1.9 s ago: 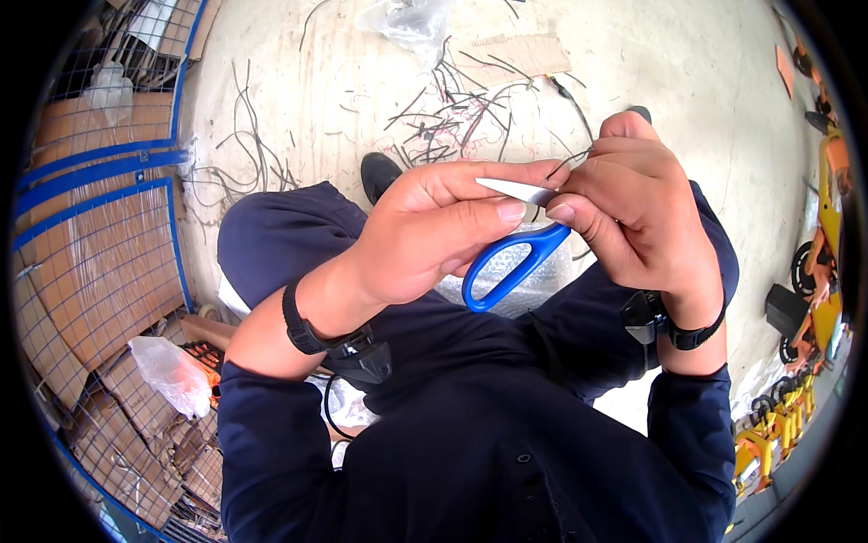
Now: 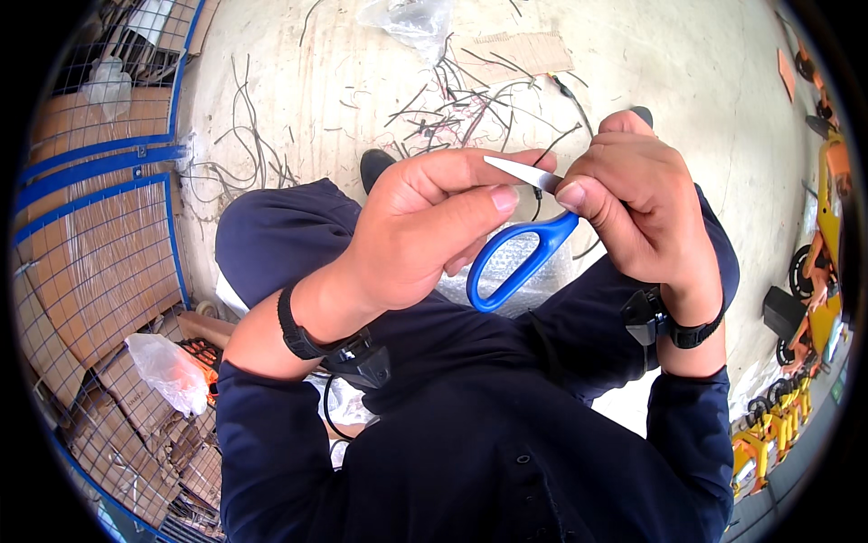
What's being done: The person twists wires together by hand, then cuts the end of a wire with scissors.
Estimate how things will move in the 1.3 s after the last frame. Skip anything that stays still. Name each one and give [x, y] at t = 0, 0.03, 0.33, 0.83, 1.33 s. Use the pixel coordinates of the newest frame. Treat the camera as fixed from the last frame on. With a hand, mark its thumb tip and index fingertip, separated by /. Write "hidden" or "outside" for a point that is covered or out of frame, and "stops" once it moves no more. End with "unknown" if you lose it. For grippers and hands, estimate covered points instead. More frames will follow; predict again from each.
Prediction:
blue-handled scissors: [556, 210] [556, 208] [560, 201] [566, 190] [573, 200]
thin black wire: [545, 152] [545, 151] [539, 145] [533, 137] [542, 136]
left hand: [505, 185]/[544, 175] [504, 184]/[544, 175] [502, 182]/[541, 173] [497, 176]/[539, 154] [503, 175]/[545, 153]
right hand: [562, 188]/[586, 203] [562, 187]/[586, 202] [565, 181]/[588, 197] [570, 171]/[585, 186] [577, 181]/[585, 192]

